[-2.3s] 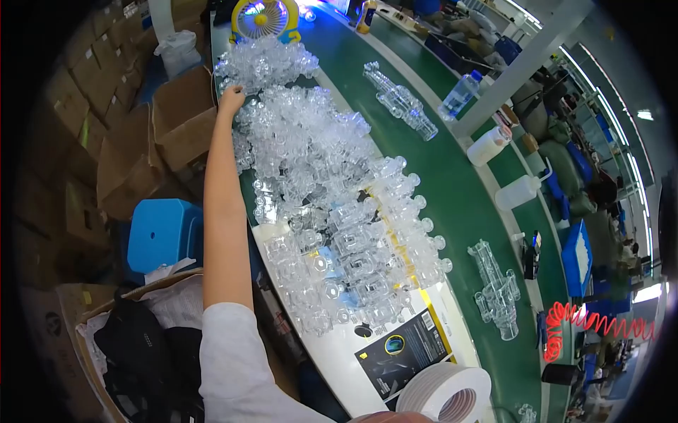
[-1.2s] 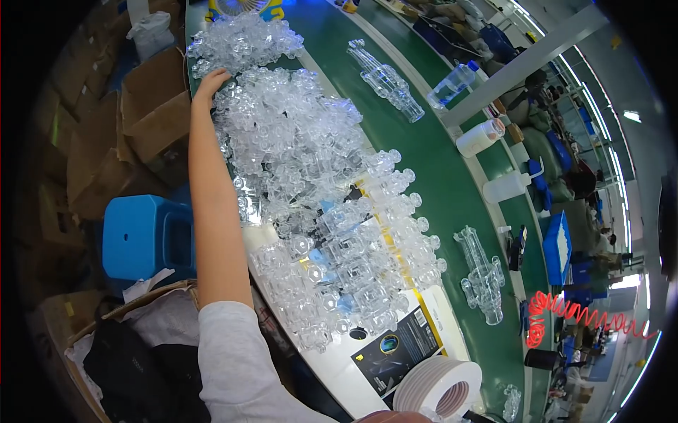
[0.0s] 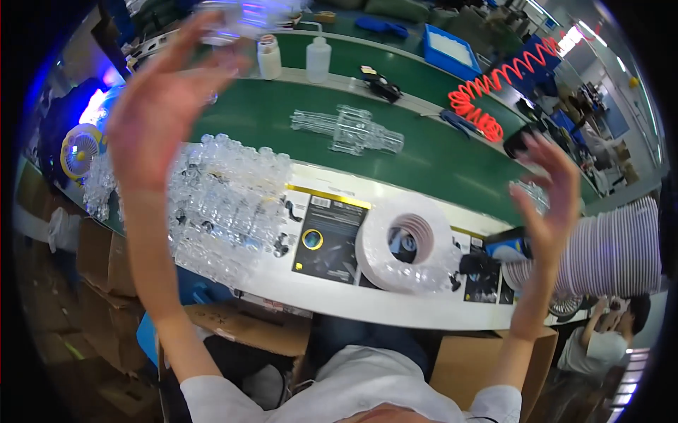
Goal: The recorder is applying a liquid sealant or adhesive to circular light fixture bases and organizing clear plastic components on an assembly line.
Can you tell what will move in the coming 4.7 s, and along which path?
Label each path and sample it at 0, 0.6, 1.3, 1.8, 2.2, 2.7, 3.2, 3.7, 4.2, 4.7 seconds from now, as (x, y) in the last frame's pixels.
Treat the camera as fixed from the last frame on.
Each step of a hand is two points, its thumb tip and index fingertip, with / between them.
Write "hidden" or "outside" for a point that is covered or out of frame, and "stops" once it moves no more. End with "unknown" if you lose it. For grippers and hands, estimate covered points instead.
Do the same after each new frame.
clear plastic molded component: (249, 16) (471, 205) (476, 199) (438, 227) (437, 231) (438, 229) (419, 224) (416, 205) (427, 115) (421, 143)
clear plastic molded component: (415, 278) (415, 278) (415, 278) (415, 278) (415, 278) (415, 278) (389, 263) (390, 251) (406, 144) (402, 162)
white ring-shaped fixture base: (410, 239) (410, 239) (410, 239) (410, 239) (410, 239) (410, 239) (396, 232) (394, 218) (410, 133) (402, 146)
left hand: (159, 72)/(205, 30) (472, 234)/(469, 189) (402, 257)/(407, 243) (345, 275)/(345, 265) unknown
right hand: (514, 190)/(544, 140) (494, 226)/(484, 191) (494, 213)/(491, 189) (445, 224)/(454, 202) (441, 226)/(451, 204) (441, 226)/(451, 205) (496, 269)/(505, 246) (494, 284)/(500, 262) (567, 356)/(568, 344) (510, 346)/(497, 350)

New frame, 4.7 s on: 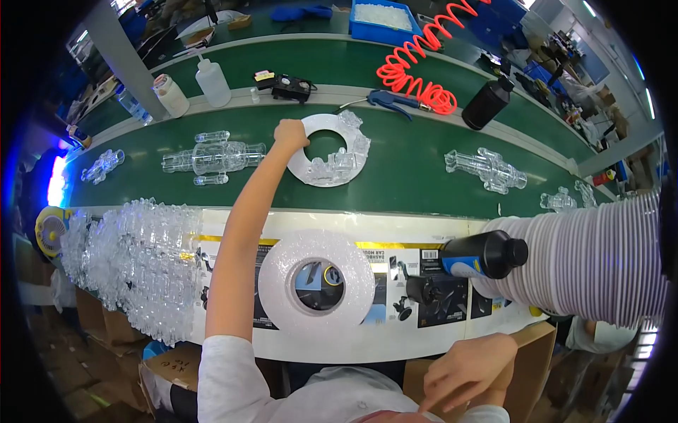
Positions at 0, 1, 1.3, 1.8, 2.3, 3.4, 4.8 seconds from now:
clear plastic molded component: (353, 137) (332, 126) stops
clear plastic molded component: (328, 168) (305, 174) stops
white ring-shaped fixture base: (326, 149) (307, 167) stops
black glue bottle with nozzle: (421, 290) (422, 285) (425, 287) (372, 377) (455, 352) (388, 231) (339, 225)
left hand: (305, 145)/(296, 134) (297, 354)/(284, 334) (369, 364)/(363, 347) (384, 368)/(371, 350) (346, 333)/(304, 312) (269, 332)/(265, 324) (267, 340)/(265, 330)
right hand: (446, 406)/(425, 412) (404, 295)/(432, 266) (413, 286)/(424, 273) (378, 362)/(374, 322) (457, 343)/(439, 315) (393, 209)/(386, 204) (345, 229)/(362, 194)

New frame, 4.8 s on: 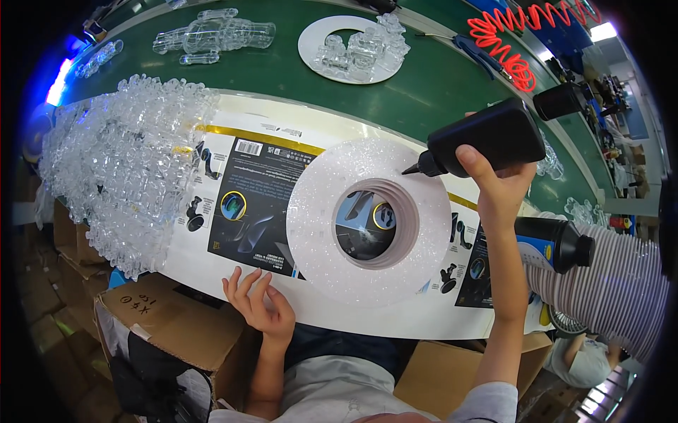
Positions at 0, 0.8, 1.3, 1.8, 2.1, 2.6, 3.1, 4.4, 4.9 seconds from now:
black glue bottle with nozzle: (483, 139) (477, 139) (477, 139) (477, 139) (479, 140) (482, 138) (482, 140) (488, 144) (510, 139)
right hand: (453, 153)/(478, 120) (444, 156)/(471, 126) (443, 155)/(471, 130) (445, 155)/(471, 133) (447, 155)/(474, 131) (450, 154)/(478, 130) (449, 155)/(474, 132) (457, 155)/(484, 127) (480, 148)/(518, 116)

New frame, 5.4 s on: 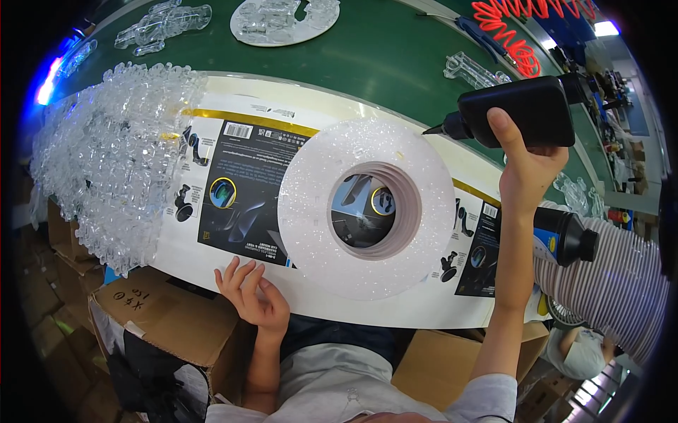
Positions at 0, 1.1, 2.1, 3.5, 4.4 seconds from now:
black glue bottle with nozzle: (513, 113) (510, 114) (504, 111) (532, 134) (530, 160)
right hand: (485, 118)/(516, 96) (480, 117)/(511, 99) (473, 119)/(502, 98) (506, 133)/(541, 113) (504, 163)/(536, 144)

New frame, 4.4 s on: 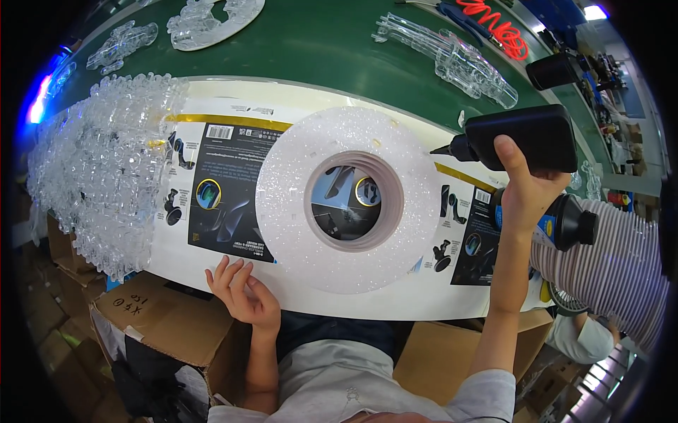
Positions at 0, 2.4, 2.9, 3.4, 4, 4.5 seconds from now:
black glue bottle with nozzle: (518, 140) (509, 162) (507, 161) (509, 162) (512, 165) (518, 164)
right hand: (490, 144)/(524, 122) (478, 174)/(519, 133) (475, 174)/(514, 135) unknown

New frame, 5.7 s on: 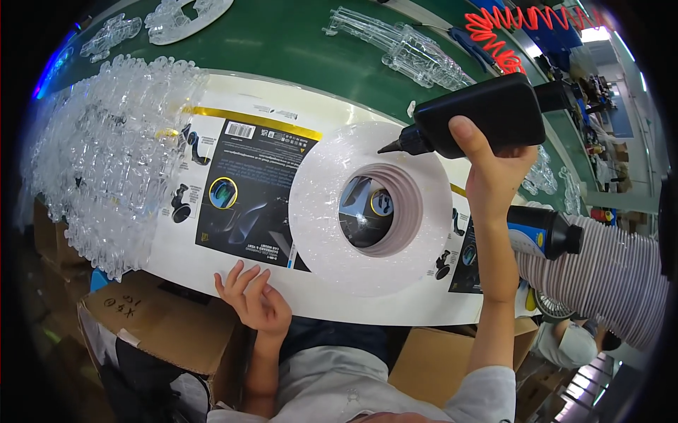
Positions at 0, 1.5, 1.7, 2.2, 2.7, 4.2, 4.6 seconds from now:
black glue bottle with nozzle: (476, 116) (463, 118) (469, 122) (478, 121) (472, 97) (451, 87) (458, 88)
right hand: (444, 126)/(477, 93) (428, 136)/(458, 105) (432, 138)/(464, 102) (442, 133)/(480, 101) (440, 105)/(476, 74) (422, 94)/(446, 70) (427, 95)/(455, 69)

